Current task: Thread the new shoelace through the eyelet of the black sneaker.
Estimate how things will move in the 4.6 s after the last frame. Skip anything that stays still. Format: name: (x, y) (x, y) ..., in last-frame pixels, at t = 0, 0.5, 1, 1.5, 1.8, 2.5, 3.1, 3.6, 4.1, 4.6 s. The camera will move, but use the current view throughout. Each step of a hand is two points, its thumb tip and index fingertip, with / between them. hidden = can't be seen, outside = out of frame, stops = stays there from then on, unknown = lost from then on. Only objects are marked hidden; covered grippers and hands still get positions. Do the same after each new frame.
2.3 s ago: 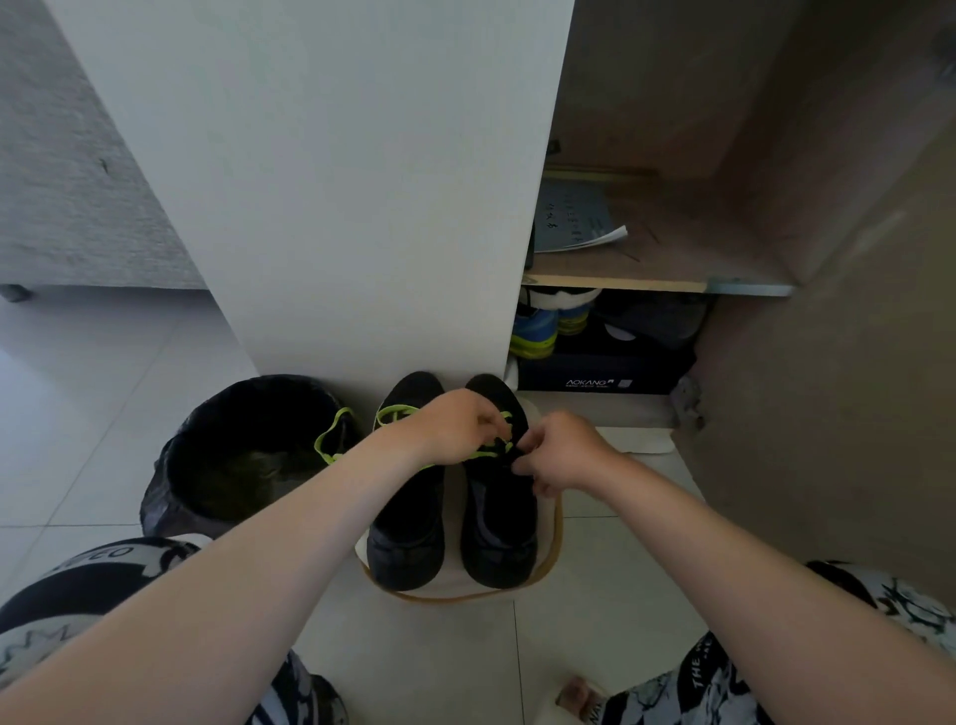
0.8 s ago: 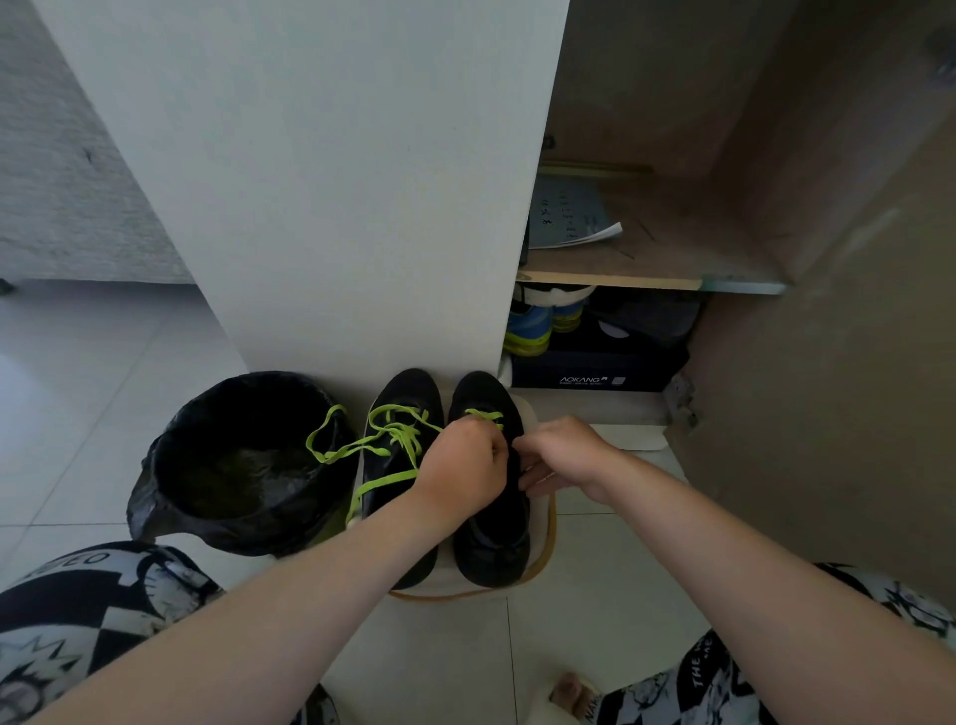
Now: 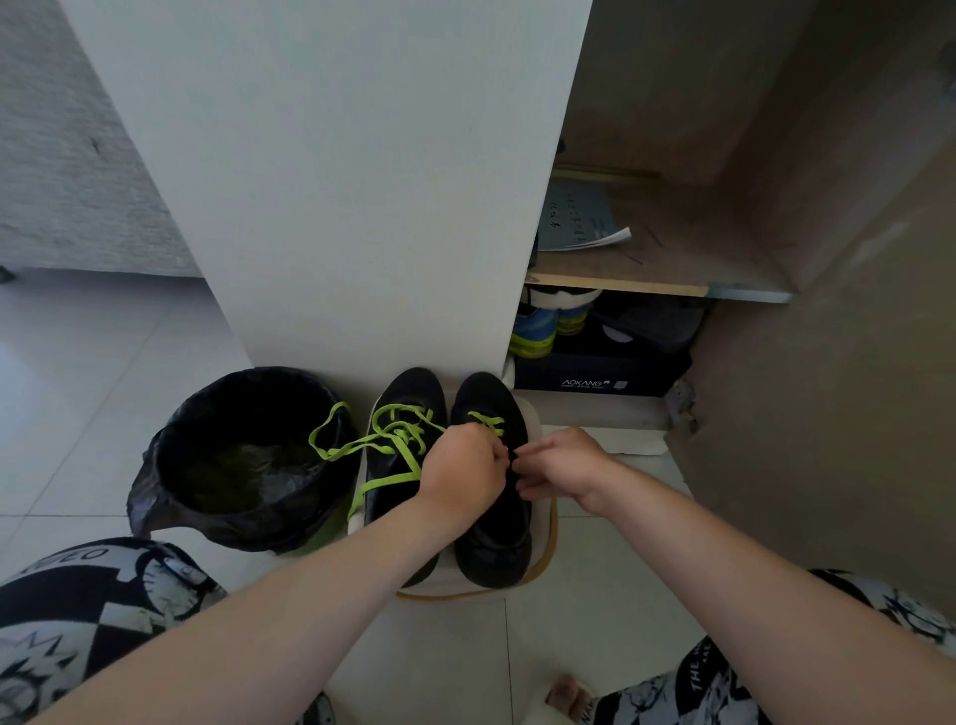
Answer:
neon green shoelace: (488, 425) (489, 427) (492, 427) (495, 428) (500, 445) (519, 441) (538, 431) (504, 441) (498, 436) (498, 436)
left hand: (498, 451)/(502, 465) (496, 448)/(496, 455) (506, 456)/(503, 458) (508, 451)/(506, 458) (537, 474)/(516, 429) (520, 482)/(506, 440) (514, 485)/(504, 444) (456, 482)/(439, 484) (417, 274)/(470, 246) (442, 128)/(486, 203)
right hand: (514, 470)/(512, 458) (514, 458)/(509, 456) (516, 462)/(512, 464) (517, 463)/(512, 463) (523, 448)/(514, 459) (563, 408)/(569, 418) (674, 308)/(659, 314) (572, 326)/(572, 351) (581, 263)/(537, 231) (535, 185)/(512, 236)

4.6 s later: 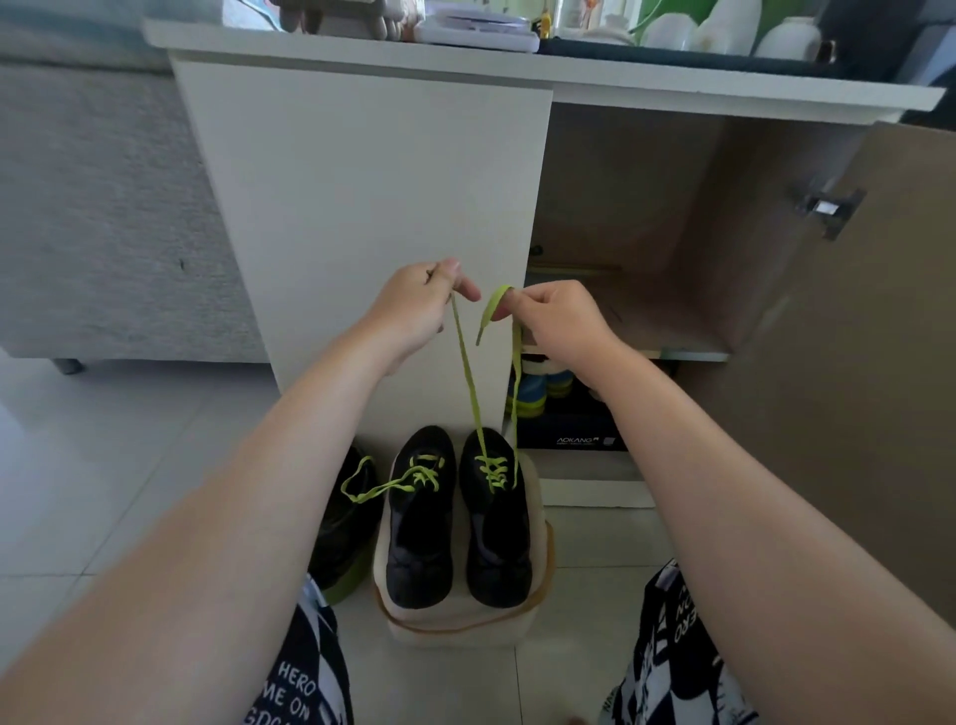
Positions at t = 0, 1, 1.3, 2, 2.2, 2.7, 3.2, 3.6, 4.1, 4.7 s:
neon green shoelace: (491, 451) (502, 478) (503, 477) (499, 477) (499, 477) (497, 476) (494, 481) (495, 476) (488, 473) (488, 470)
left hand: (449, 258)/(477, 299) (498, 506)/(493, 483) (499, 489)/(496, 486) (481, 487)/(486, 485) (485, 487)/(482, 484) (483, 485)/(486, 488) (477, 470)/(491, 471) (501, 508)/(487, 459) (478, 496)/(475, 492) (469, 489)/(473, 492)
right hand: (507, 287)/(495, 317) (503, 512)/(510, 492) (506, 510)/(512, 488) (504, 508)/(502, 478) (501, 495)/(497, 478) (500, 490)/(496, 477) (501, 472)/(499, 476) (507, 465)/(507, 463) (499, 466)/(505, 471) (497, 493)/(498, 434)

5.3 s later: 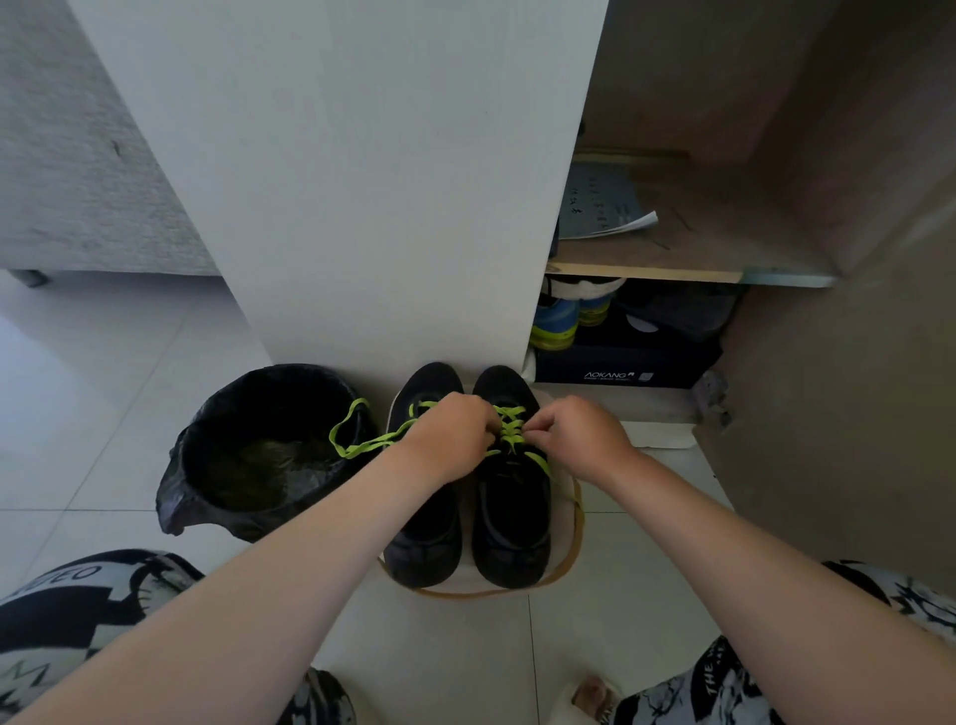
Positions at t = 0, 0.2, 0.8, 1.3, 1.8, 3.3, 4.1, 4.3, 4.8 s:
left hand: (486, 431)/(499, 442) (484, 430)/(488, 438) (486, 416)/(495, 425) (486, 418)/(496, 420) (481, 414)/(494, 397) (483, 412)/(490, 414) (508, 457)/(503, 424) (486, 464)/(492, 436) (494, 464)/(494, 428)
right hand: (523, 431)/(520, 435) (525, 421)/(530, 426) (524, 420)/(529, 429) (521, 420)/(515, 412) (524, 421)/(520, 424) (533, 408)/(521, 415) (515, 467)/(524, 427) (538, 466)/(532, 424) (518, 463)/(542, 441)

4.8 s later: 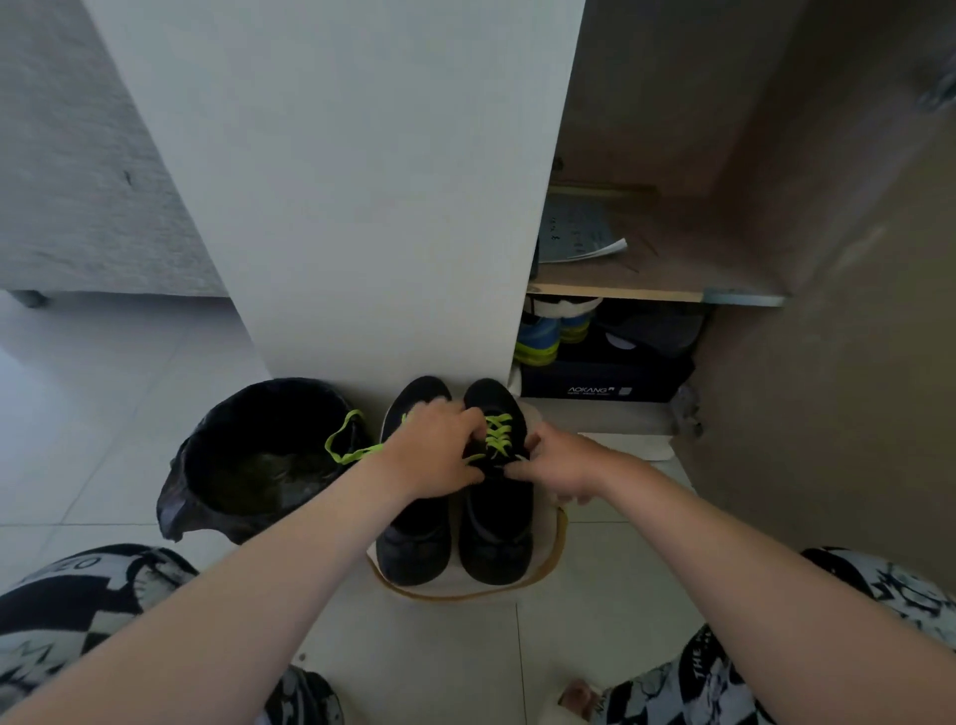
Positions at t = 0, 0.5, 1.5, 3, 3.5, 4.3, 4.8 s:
left hand: (481, 467)/(480, 433) (478, 422)/(477, 434) (475, 384)/(501, 390) (490, 373)/(483, 397) (519, 420)/(509, 437) (508, 399)/(517, 424) (509, 403)/(515, 422)
right hand: (502, 466)/(525, 446) (517, 454)/(523, 461) (505, 392)/(506, 421) (482, 406)/(519, 403) (502, 378)/(514, 404) (538, 379)/(551, 406) (508, 374)/(494, 380)

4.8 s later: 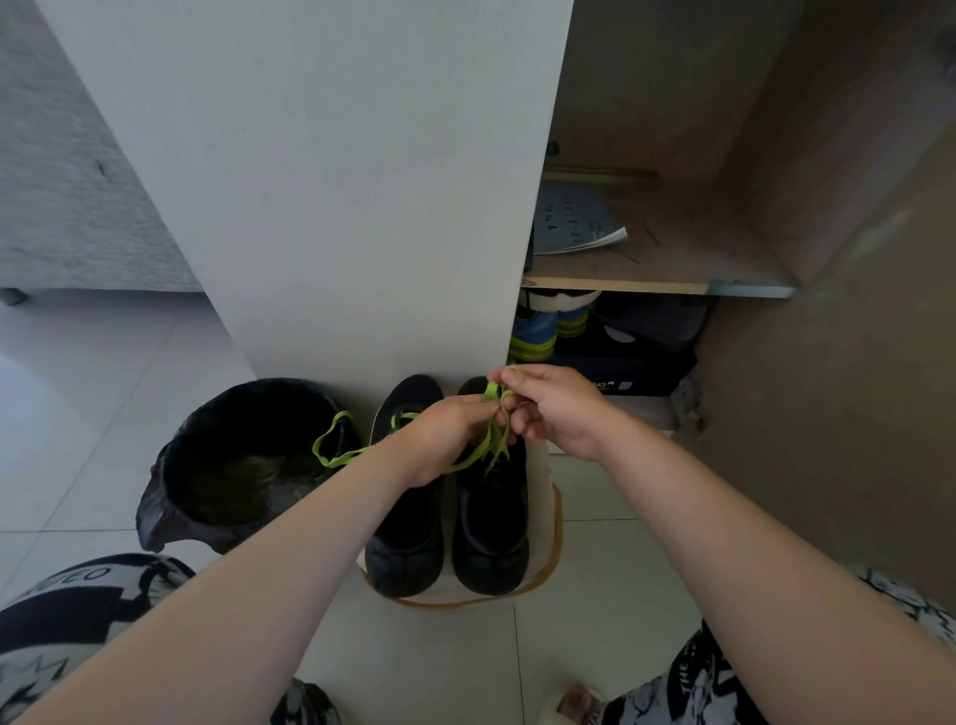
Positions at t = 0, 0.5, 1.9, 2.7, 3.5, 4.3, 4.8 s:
neon green shoelace: (494, 428) (493, 435) (498, 425) (499, 430) (495, 431) (490, 441) (500, 447)
left hand: (504, 404)/(510, 425) (490, 397)/(503, 420) (501, 400)/(512, 423) (487, 407)/(480, 426) (486, 422)/(490, 396) (443, 429)/(437, 434) (508, 461)/(508, 468)
right hand: (503, 374)/(487, 380) (544, 403)/(539, 405) (516, 403)/(511, 403) (500, 401)/(498, 404) (500, 426)/(495, 432) (534, 432)/(533, 436) (514, 458)/(512, 446)

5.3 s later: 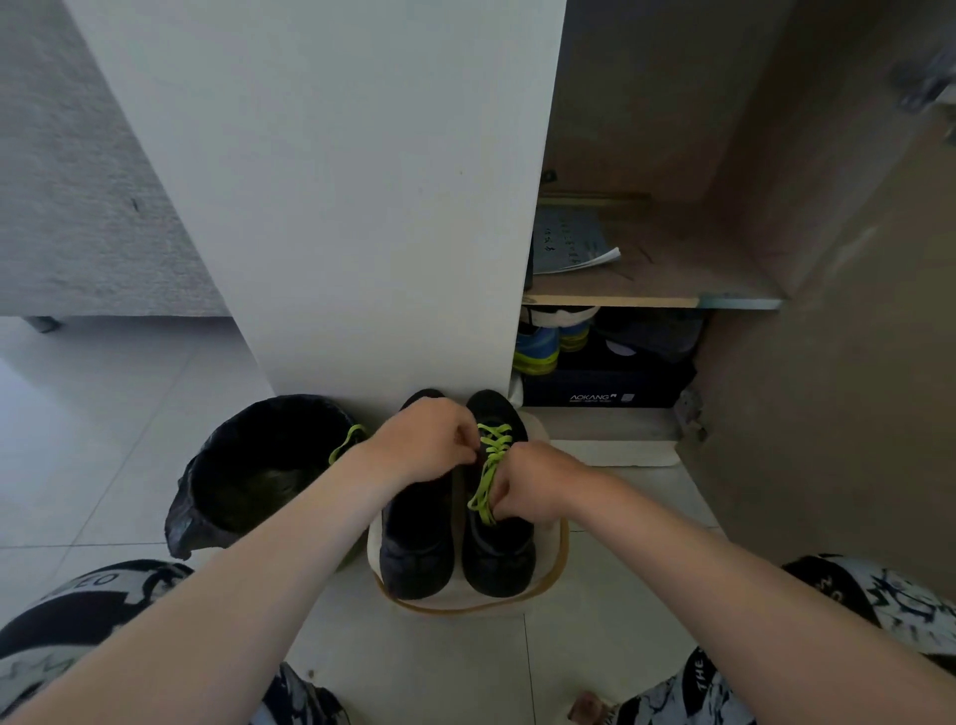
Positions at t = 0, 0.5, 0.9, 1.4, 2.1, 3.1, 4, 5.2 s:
neon green shoelace: (491, 460) (510, 464) (500, 471) (504, 480) (506, 474) (502, 475) (503, 465) (492, 471)
neon green shoelace: (350, 439) (350, 439) (350, 439) (350, 439) (350, 439) (350, 439) (350, 439) (307, 427)
left hand: (470, 454)/(475, 448) (510, 483)/(494, 464) (498, 494)/(512, 456) (499, 468)/(515, 473) (498, 491)/(500, 473) (487, 476)/(494, 462) (501, 512)/(496, 468) (343, 473)/(326, 493)
right hand: (500, 513)/(502, 518) (513, 501)/(529, 499) (501, 515)/(524, 508) (518, 483)/(512, 491) (525, 497)/(536, 501) (521, 487)/(514, 465) (515, 484)/(522, 456) (447, 385)/(455, 408)

